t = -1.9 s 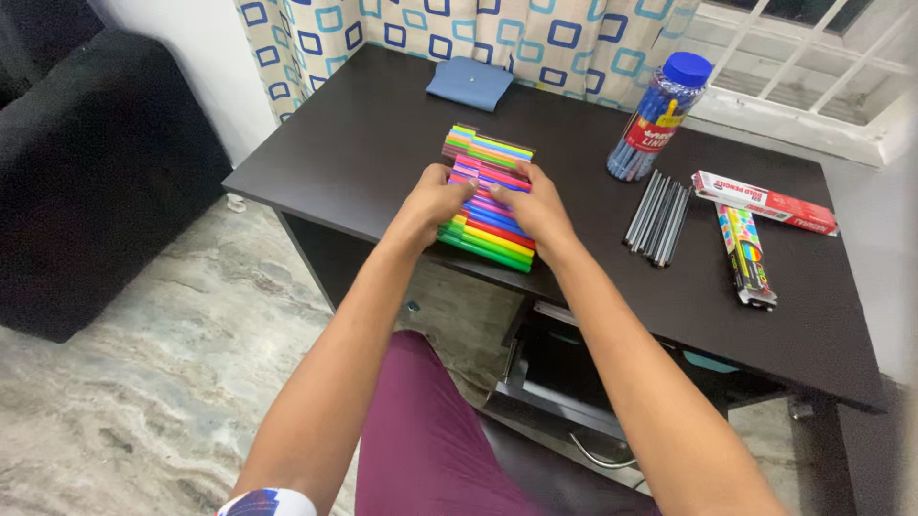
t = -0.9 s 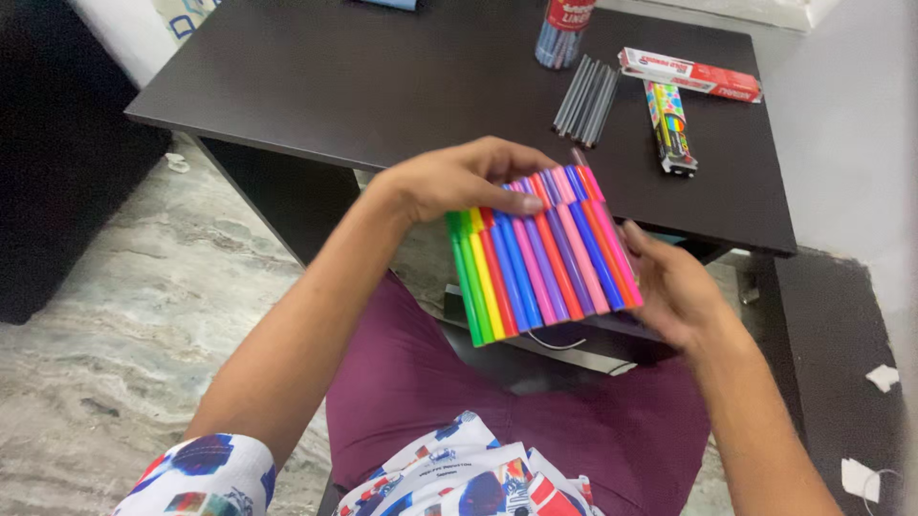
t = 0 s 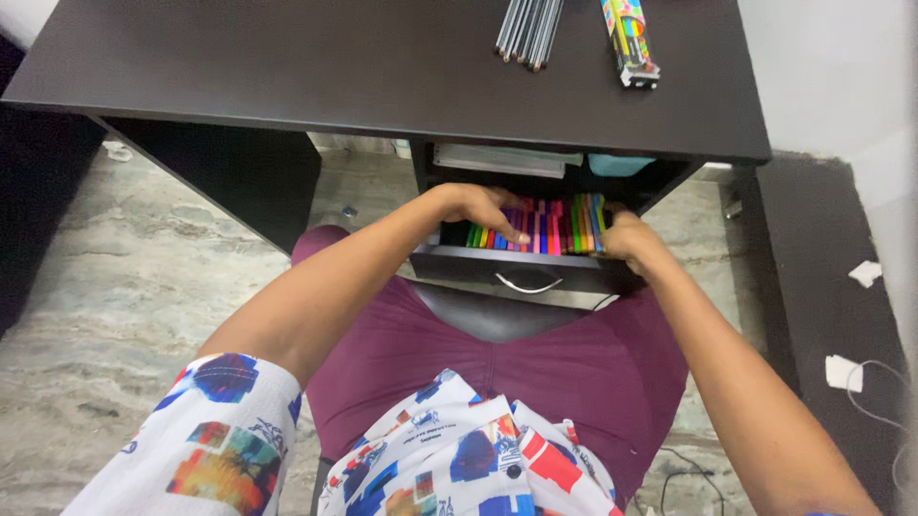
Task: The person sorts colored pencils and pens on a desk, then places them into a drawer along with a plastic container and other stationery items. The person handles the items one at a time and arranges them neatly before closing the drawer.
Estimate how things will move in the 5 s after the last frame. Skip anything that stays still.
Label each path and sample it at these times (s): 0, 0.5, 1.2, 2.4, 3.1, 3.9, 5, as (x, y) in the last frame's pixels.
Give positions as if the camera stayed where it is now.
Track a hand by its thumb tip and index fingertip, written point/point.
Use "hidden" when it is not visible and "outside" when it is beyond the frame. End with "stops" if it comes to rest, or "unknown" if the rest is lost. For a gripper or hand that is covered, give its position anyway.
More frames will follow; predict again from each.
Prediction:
set of colorful markers: (542, 226) (531, 227) (514, 216) stops
multicolored pencil box: (628, 34) (628, 34) (628, 34) (662, 96) (560, 226) (543, 210) (488, 178)
left hand: (522, 245)/(521, 205) (505, 258)/(506, 202) (535, 117)/(538, 114) (614, 42)/(584, 43) (495, 211)/(493, 192) (495, 214)/(488, 191) outside
right hand: (599, 239)/(604, 213) (594, 231)/(597, 206) (635, 110)/(624, 110) (740, 107)/(741, 92) (606, 259)/(604, 222) (593, 228)/(588, 201) outside/(558, 4)

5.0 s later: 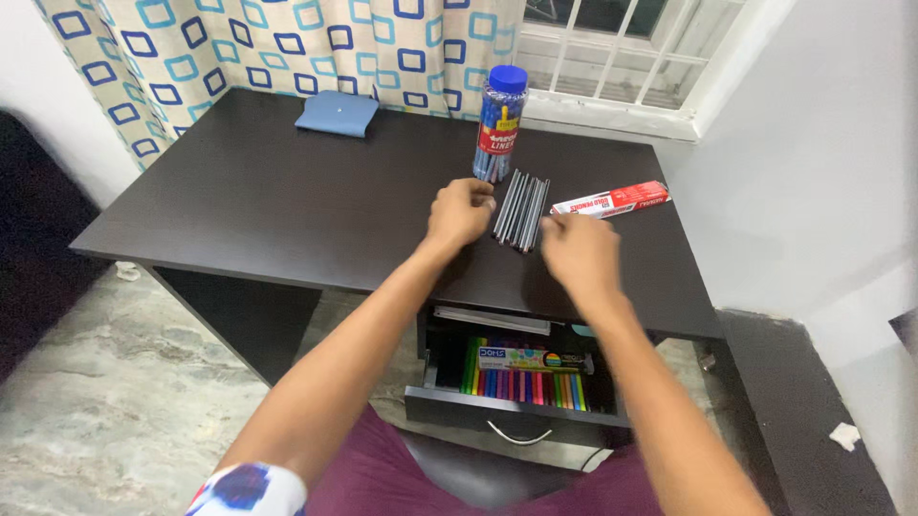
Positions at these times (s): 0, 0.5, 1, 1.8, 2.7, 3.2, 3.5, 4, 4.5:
bunch of grey pencils: (521, 211) (526, 198) (512, 218) (497, 244) (542, 380) (535, 383) (543, 391) stops
red and white pencil box: (611, 202) (611, 202) (611, 202) (611, 202) (611, 202) (611, 202) (611, 202) (607, 208) (589, 227)
left hand: (493, 204)/(491, 189) (472, 214)/(473, 205) (472, 216)/(478, 200) (462, 218)/(458, 194) (505, 373)/(522, 356) (510, 391)/(517, 360) (556, 329)/(554, 328) (522, 225)/(514, 193) (549, 229)/(545, 213)
right hand: (547, 219)/(553, 222) (490, 225)/(537, 208) (491, 238)/(523, 229) (483, 245)/(507, 231) (589, 399)/(579, 390) (568, 390)/(557, 366) (606, 315)/(599, 308) (603, 217)/(576, 195) (567, 239)/(551, 212)

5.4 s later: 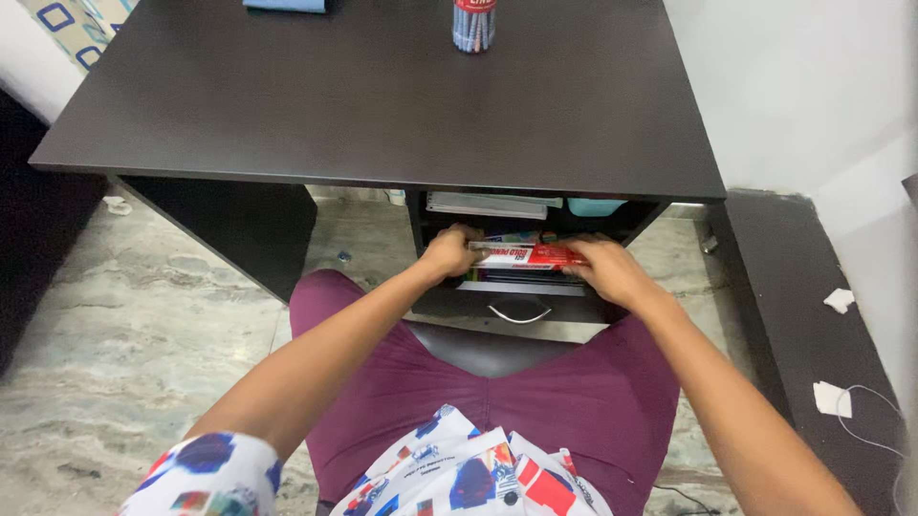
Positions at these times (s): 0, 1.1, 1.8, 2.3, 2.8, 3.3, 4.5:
plastic pen jar with blue lid: (473, 17) outside (529, 13) (617, 171) (539, 242) (538, 259) (519, 251)
left hand: (488, 253)/(477, 235) (453, 31)/outside (509, 67)/outside (581, 220)/(624, 126) (514, 271)/(532, 221) (520, 298)/(536, 253) (484, 258)/(482, 236)
right hand: (566, 270)/(557, 240) outside (516, 48)/outside (593, 194)/(680, 153) (540, 255)/(587, 223) (551, 261)/(568, 242) (544, 264)/(576, 218)

